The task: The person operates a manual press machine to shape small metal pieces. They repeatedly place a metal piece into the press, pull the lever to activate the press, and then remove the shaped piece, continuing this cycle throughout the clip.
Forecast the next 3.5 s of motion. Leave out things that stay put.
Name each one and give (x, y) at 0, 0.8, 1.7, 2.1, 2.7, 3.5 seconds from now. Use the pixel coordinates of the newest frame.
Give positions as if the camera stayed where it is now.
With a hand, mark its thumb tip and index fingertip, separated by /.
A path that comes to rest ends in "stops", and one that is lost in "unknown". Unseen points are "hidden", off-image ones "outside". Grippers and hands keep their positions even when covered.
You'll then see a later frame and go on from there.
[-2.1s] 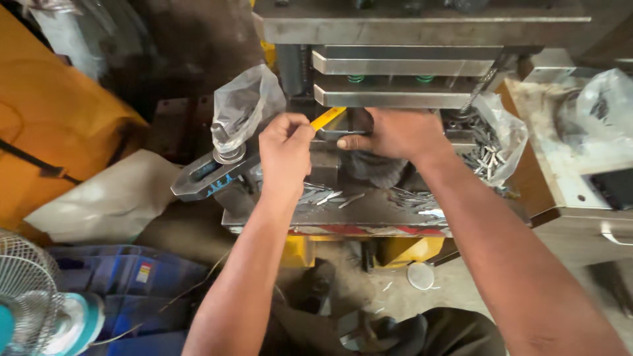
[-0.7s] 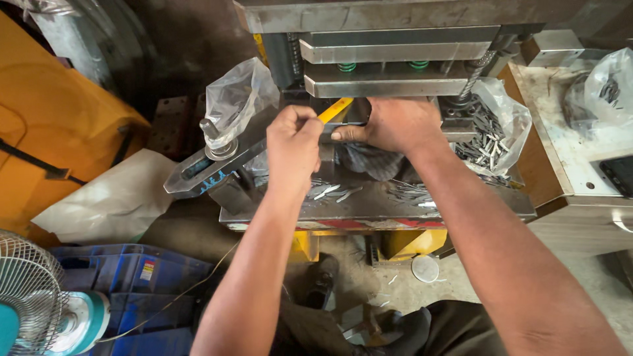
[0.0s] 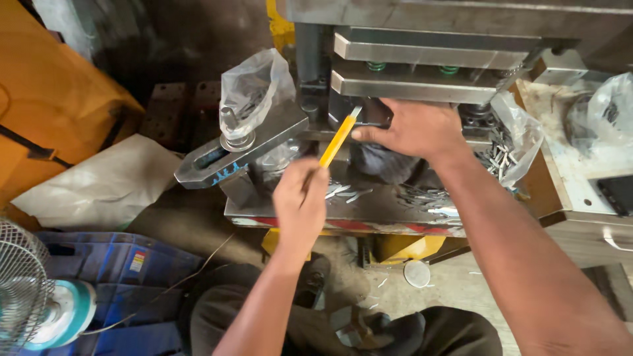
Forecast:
yellow utility knife: (337, 140) (294, 287) stops
small thin metal strip: hidden (362, 97) hidden hidden (377, 108) hidden
left hand: (321, 177)/(320, 175) (278, 300)/(279, 295) (274, 299)/(275, 292) (272, 301)/(273, 296) stops
right hand: (355, 138)/(372, 86) (351, 129)/(351, 126) (363, 141)/(377, 95) (362, 137)/(371, 93) (385, 130)/(382, 122) (354, 151)/(369, 92)

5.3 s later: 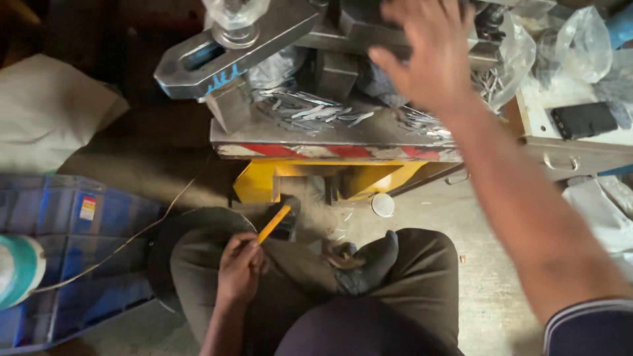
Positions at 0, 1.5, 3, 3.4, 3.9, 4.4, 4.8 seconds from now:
left hand: (254, 243)/(254, 238) (262, 238)/(262, 231) (265, 239)/(266, 235) stops

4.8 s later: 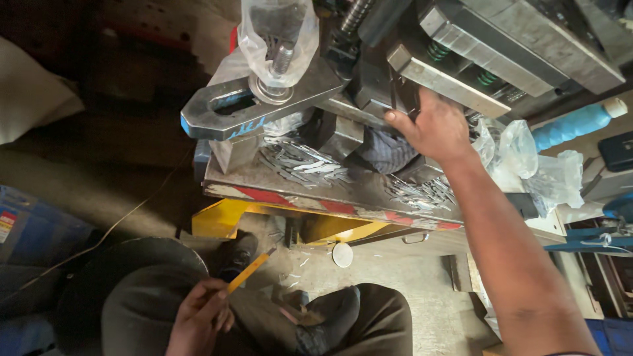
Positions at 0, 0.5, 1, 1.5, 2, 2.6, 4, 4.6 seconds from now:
yellow utility knife: (247, 273) (245, 274) (244, 269) (242, 271) (241, 276) (247, 277) (282, 271) (353, 83)
left hand: (224, 290)/(228, 284) (224, 289)/(228, 285) (224, 282)/(225, 277) (219, 284)/(222, 278) (219, 288)/(222, 282) (231, 283)/(231, 278) (264, 276)/(264, 273) (331, 88)/(331, 86)
right hand: (389, 117)/(416, 82) (382, 119)/(414, 68) (378, 125)/(407, 73) outside outside (303, 342)/(301, 329) (306, 314)/(305, 305) (324, 283)/(316, 280)

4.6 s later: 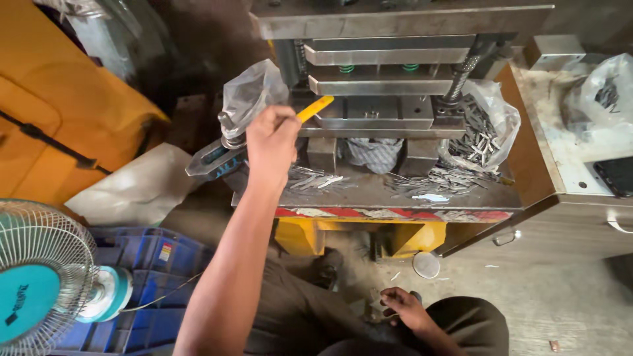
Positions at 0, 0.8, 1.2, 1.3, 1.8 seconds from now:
yellow utility knife: (314, 109) (312, 121) (297, 224) (293, 251) (292, 278)
left hand: (296, 120)/(296, 118) (295, 139)/(293, 140) (276, 245)/(275, 247) (274, 271)/(274, 269) (276, 290)/(277, 287)
right hand: (372, 287)/(369, 285) (371, 286)/(368, 284) (364, 198)/(368, 175) (336, 166)/(349, 122) (327, 120)/(327, 113)

